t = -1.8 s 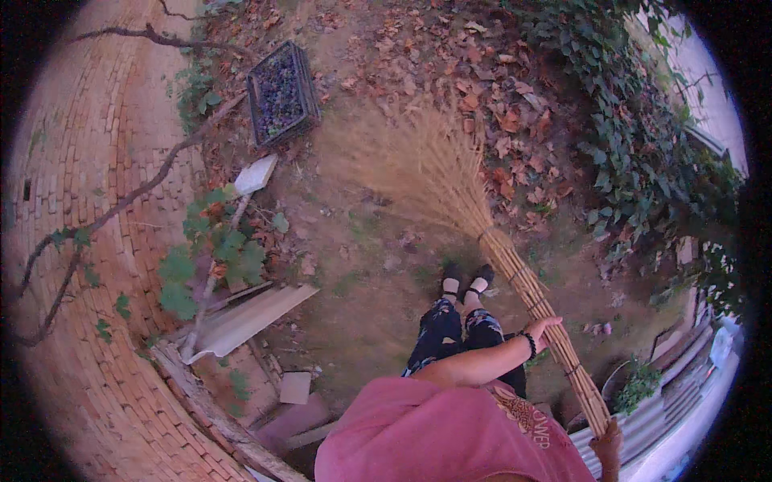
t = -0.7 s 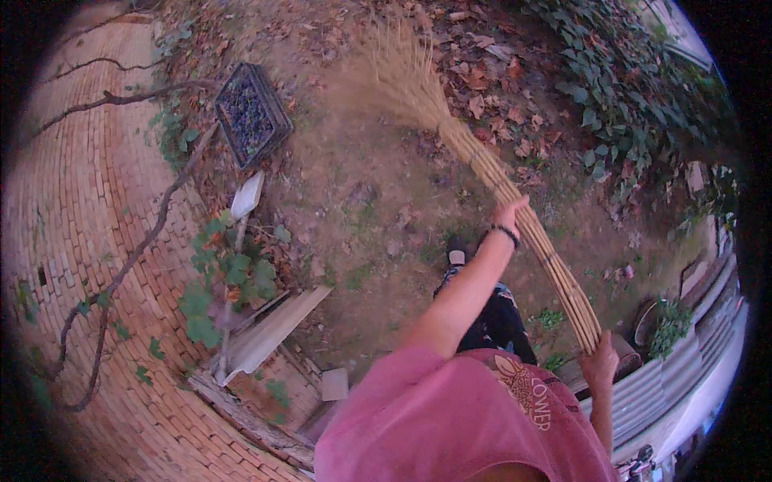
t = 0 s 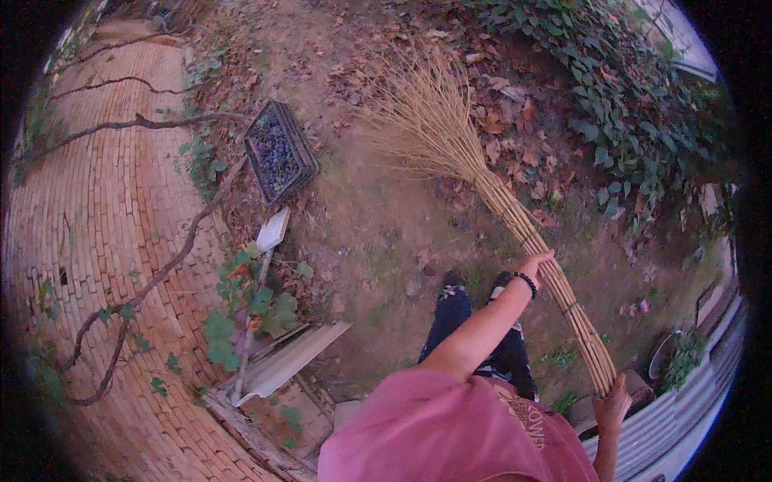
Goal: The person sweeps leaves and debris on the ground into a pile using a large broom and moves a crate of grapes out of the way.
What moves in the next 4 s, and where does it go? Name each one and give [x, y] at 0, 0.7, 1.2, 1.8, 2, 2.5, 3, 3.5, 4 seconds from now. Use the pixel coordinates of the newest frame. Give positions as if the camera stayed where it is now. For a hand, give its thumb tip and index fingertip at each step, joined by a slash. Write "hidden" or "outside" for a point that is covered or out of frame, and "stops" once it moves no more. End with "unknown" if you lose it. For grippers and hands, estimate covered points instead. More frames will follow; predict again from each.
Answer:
large straw broom: [495, 195] [336, 125] [330, 198] [392, 260] [427, 314] [340, 194] [274, 106] [407, 271] [421, 164]
left hand: [546, 252]/[546, 256] [373, 155]/[377, 159] [360, 236]/[366, 237] [389, 310]/[392, 310] [393, 368]/[390, 364] [344, 233]/[343, 235] [292, 124]/[292, 125] [381, 331]/[381, 333] [419, 209]/[419, 210]
right hand: [602, 398]/[618, 378] [392, 303]/[404, 291] [366, 366]/[377, 363] [322, 431]/[337, 434] [299, 441]/[311, 443] [308, 375]/[314, 377] [289, 263]/[302, 260] [299, 425]/[314, 432] [279, 323]/[304, 337]

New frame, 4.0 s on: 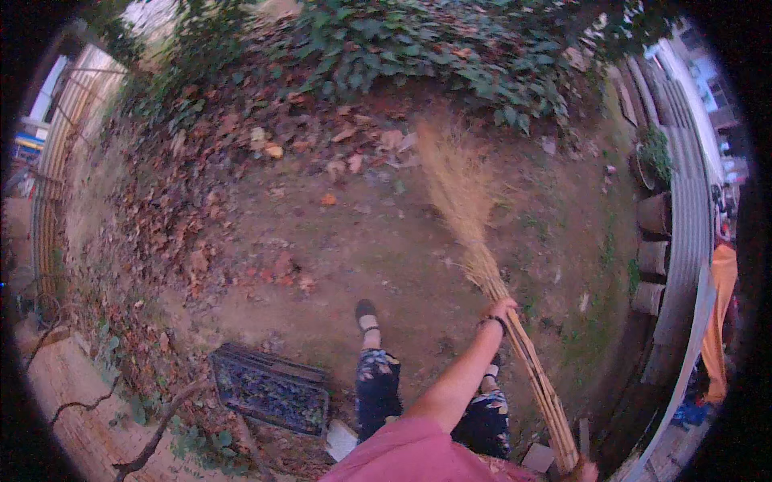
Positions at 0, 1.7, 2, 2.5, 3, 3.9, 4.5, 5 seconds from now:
large straw broom: [485, 271] [214, 245] [263, 262] [346, 288] [204, 306] [408, 357] [179, 332] [275, 251]
left hand: [512, 302]/[509, 302] [247, 247]/[246, 251] [310, 284]/[308, 283] [387, 318]/[387, 319] [236, 321]/[236, 319] [461, 379]/[459, 377] [212, 335]/[212, 335] [330, 275]/[334, 276]
right hand: [562, 466]/[581, 446] [418, 342]/[420, 324] [479, 414]/[486, 398] [527, 442]/[537, 423] [390, 404]/[395, 397] [575, 438]/[581, 424] [389, 384]/[388, 363] [509, 415]/[521, 397]

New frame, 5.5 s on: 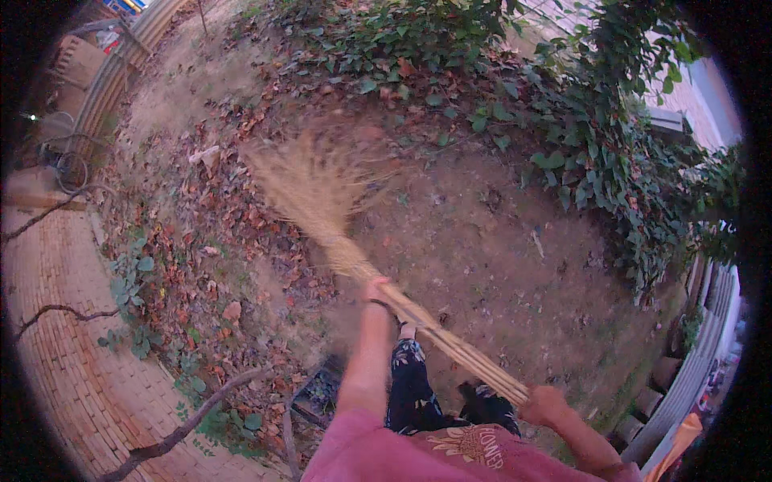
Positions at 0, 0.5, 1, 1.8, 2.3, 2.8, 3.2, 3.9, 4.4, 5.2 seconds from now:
large straw broom: [353, 261] [310, 210] [413, 196] [357, 114] [328, 112] [496, 253] [331, 175] [455, 152] [485, 170] [287, 223]
left hand: [384, 279]/[386, 280] [344, 233]/[342, 231] [450, 232]/[448, 231] [394, 147]/[391, 148] [346, 134]/[351, 138] [538, 307]/[538, 308] [380, 219]/[378, 223] [484, 197]/[483, 199] [538, 230]/[534, 232] [349, 259]/[351, 259]
right hand: [525, 411]/[531, 397] [512, 379]/[512, 359] [549, 389]/[561, 373] [465, 258]/[479, 249] [484, 227]/[483, 214] [578, 422]/[579, 413] [528, 344]/[524, 329] [550, 367]/[563, 355] [562, 416]/[580, 399] [506, 358]/[504, 346]

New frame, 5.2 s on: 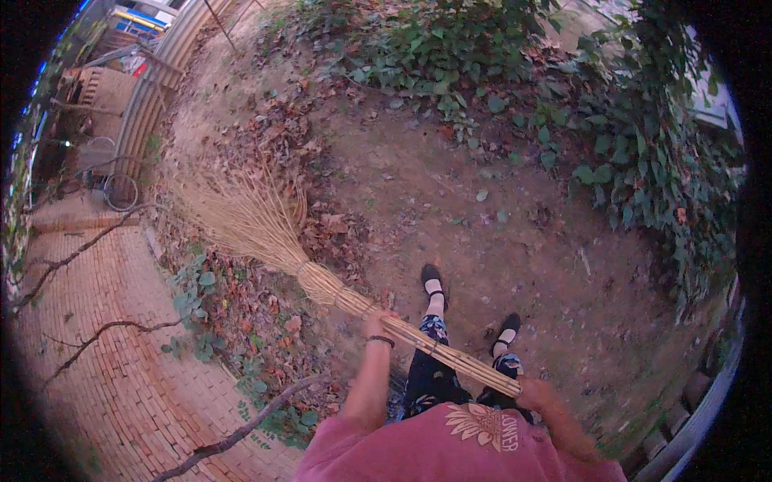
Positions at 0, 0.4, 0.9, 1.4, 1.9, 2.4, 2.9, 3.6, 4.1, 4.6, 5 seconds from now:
large straw broom: [323, 284] [384, 208] [290, 178] [312, 159] [323, 207] [417, 157] [296, 114] [441, 168] [342, 81] [325, 177] [336, 288]
left hand: [384, 311]/[386, 309] [430, 244]/[429, 243] [335, 201]/[333, 202] [354, 170]/[353, 172] [379, 195]/[383, 192] [446, 134]/[453, 136] [325, 120]/[326, 125] [486, 134]/[495, 137] [370, 86]/[369, 89] [364, 155]/[367, 162] [373, 251]/[380, 250]
right hand: [520, 401]/[520, 388] [515, 381]/[526, 365] [435, 308]/[446, 297] [452, 266]/[461, 259] [551, 173]/[544, 161] [538, 24]/[523, 17] [428, 125]/[430, 111] [605, 69]/[597, 64] [469, 91]/[471, 78] [516, 133]/[506, 125] [433, 117]/[413, 111]

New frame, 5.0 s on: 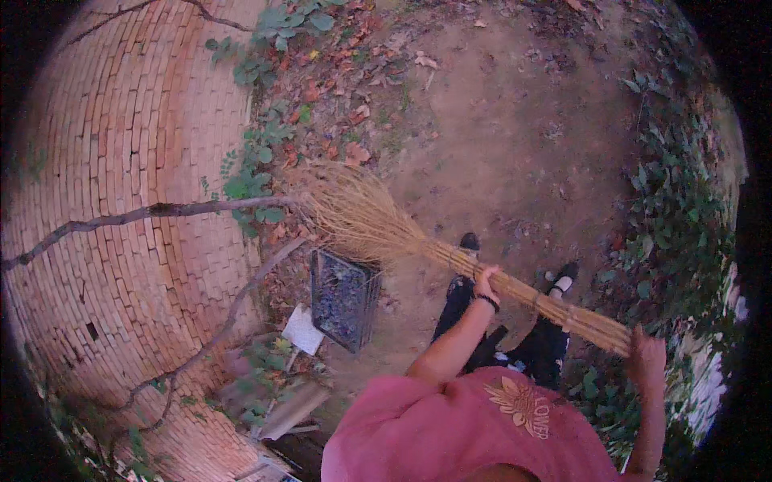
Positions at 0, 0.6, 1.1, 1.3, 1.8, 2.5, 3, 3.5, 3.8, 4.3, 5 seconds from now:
large straw broom: [452, 258] [471, 211] [485, 215] [510, 198] [481, 231] [484, 244] [499, 244] [508, 236] [465, 217] [444, 234] [386, 271]
left hand: [501, 265]/[504, 268] [552, 263]/[551, 267] [541, 242]/[539, 244] [566, 263]/[571, 261] [407, 388]/[405, 386] [423, 419]/[423, 412] [449, 333]/[450, 326] [554, 275]/[557, 276] [512, 267]/[516, 267] [399, 342]/[401, 341] [358, 331]/[358, 333]
right hand: [629, 360]/[637, 342] [672, 408]/[683, 396] [610, 449]/[633, 431] [621, 466]/[644, 448] [592, 397]/[605, 383] [609, 378]/[602, 374] [620, 389]/[621, 380] [612, 435]/[619, 425] [576, 409]/[581, 394] [541, 409]/[546, 407] [431, 414]/[433, 416]

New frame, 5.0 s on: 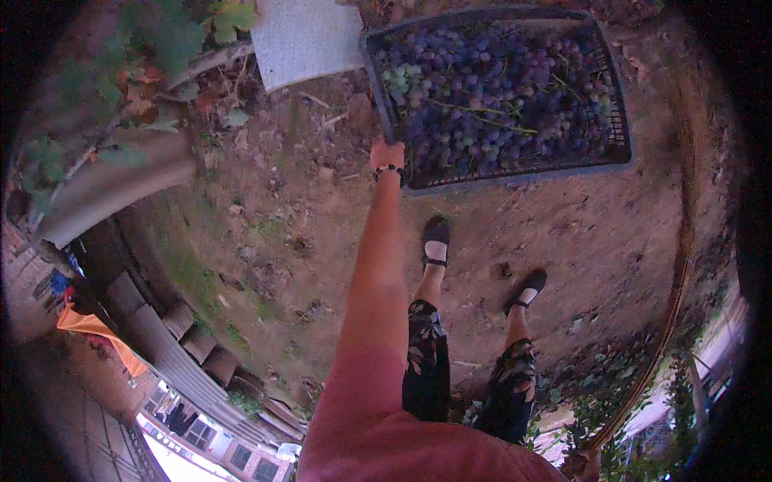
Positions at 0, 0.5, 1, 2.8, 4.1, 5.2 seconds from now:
large straw broom: [688, 241] [680, 238] [682, 277] [662, 318] [639, 402] [594, 315]
dark plastic crate of grapes: [495, 99] [496, 118] [508, 159] [415, 273] stops
left hand: [398, 143]/[387, 143] [416, 182]/[410, 183] [451, 242]/[444, 242] [395, 321]/[400, 313] [641, 376]/[639, 372] [581, 334]/[570, 330]
right hand: [576, 447]/[578, 449] [582, 435]/[578, 441] [598, 439]/[590, 442] [574, 449]/[569, 451] [632, 471]/[647, 463] [570, 471]/[579, 461]

